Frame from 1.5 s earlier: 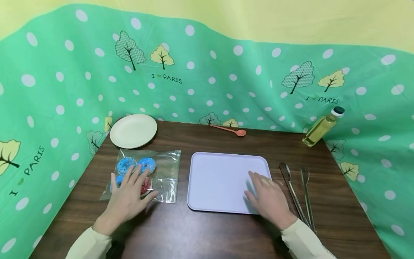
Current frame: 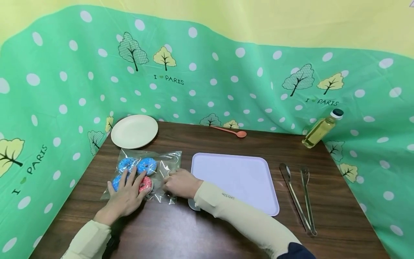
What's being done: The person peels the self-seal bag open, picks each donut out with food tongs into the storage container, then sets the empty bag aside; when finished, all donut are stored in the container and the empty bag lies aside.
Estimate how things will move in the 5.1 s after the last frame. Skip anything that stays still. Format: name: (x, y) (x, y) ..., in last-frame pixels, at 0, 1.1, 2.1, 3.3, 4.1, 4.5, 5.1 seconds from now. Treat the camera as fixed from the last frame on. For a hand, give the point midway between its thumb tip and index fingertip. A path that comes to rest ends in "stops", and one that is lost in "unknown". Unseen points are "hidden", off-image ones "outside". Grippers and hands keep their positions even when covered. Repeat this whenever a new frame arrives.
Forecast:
right hand: (174, 192) (178, 188) (181, 175) (187, 163) (192, 158) (193, 158) (216, 169)

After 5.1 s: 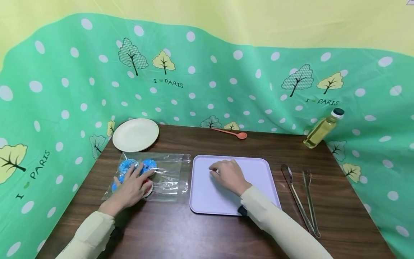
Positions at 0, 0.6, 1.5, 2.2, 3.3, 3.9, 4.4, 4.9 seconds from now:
metal food tongs: (301, 199) (301, 199) (302, 198) (302, 199) (307, 184) (299, 183) (287, 177) (256, 179)
left hand: (158, 177) (153, 178) (154, 182) (150, 179) (150, 178) (150, 179) stops
right hand: (216, 171) (267, 182) (309, 199) (311, 213) (322, 192) (310, 194) (300, 187) (272, 191)

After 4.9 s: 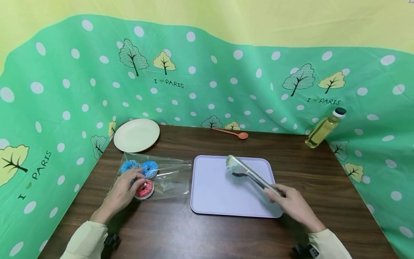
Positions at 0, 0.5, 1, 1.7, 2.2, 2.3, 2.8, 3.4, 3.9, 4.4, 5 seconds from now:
metal food tongs: (257, 179) (226, 187) (214, 184) (211, 185) (208, 184) (207, 183) (194, 181) (190, 177) (185, 175) (181, 174) (181, 173)
right hand: (273, 191) (245, 197) (232, 193) (229, 193) (225, 192) (224, 191) (212, 190) (206, 185) (202, 183) (197, 180) (197, 181)

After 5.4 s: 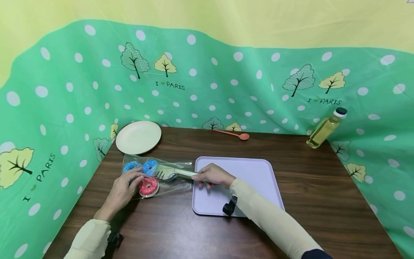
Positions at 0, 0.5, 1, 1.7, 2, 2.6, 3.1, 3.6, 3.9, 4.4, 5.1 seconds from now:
metal food tongs: (184, 174) (182, 171) (183, 172) (196, 175) (205, 176) (225, 181) (248, 181) (276, 183) (285, 183) (287, 186) (284, 174)
blue sprinkled donut: (151, 168) (150, 167) (150, 168) (162, 171) (170, 171) (187, 173) (211, 169) (238, 168) (246, 167) stops
right hand: (200, 181) (199, 178) (197, 179) (212, 183) (221, 185) (242, 191) (266, 191) (293, 192) (301, 194) (305, 197) (299, 185)

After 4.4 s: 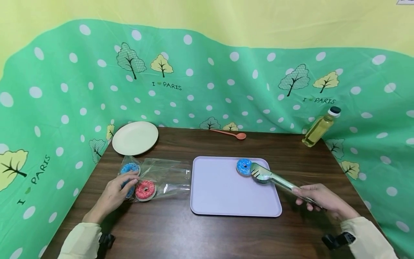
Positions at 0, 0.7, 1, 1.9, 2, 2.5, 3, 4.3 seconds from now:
metal food tongs: (283, 184) (280, 173) (259, 170) (203, 187) (200, 187) (190, 183) stops
red sprinkled donut: (145, 190) (145, 190) (145, 190) (145, 190) (145, 190) (145, 190) (145, 190) (155, 183)
right hand: (302, 194) (295, 183) (276, 182) (222, 195) (219, 195) (209, 190) stops

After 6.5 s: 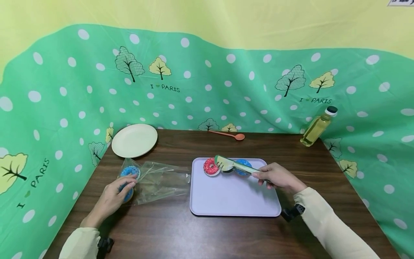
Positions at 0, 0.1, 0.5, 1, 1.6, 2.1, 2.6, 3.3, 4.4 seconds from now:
metal food tongs: (243, 168) (243, 168) (246, 166) (244, 162) (235, 161) (218, 173) (205, 181) (185, 181) (167, 177)
right hand: (261, 178) (261, 178) (262, 175) (260, 170) (251, 171) (239, 182) (226, 189) (203, 189) (182, 185)

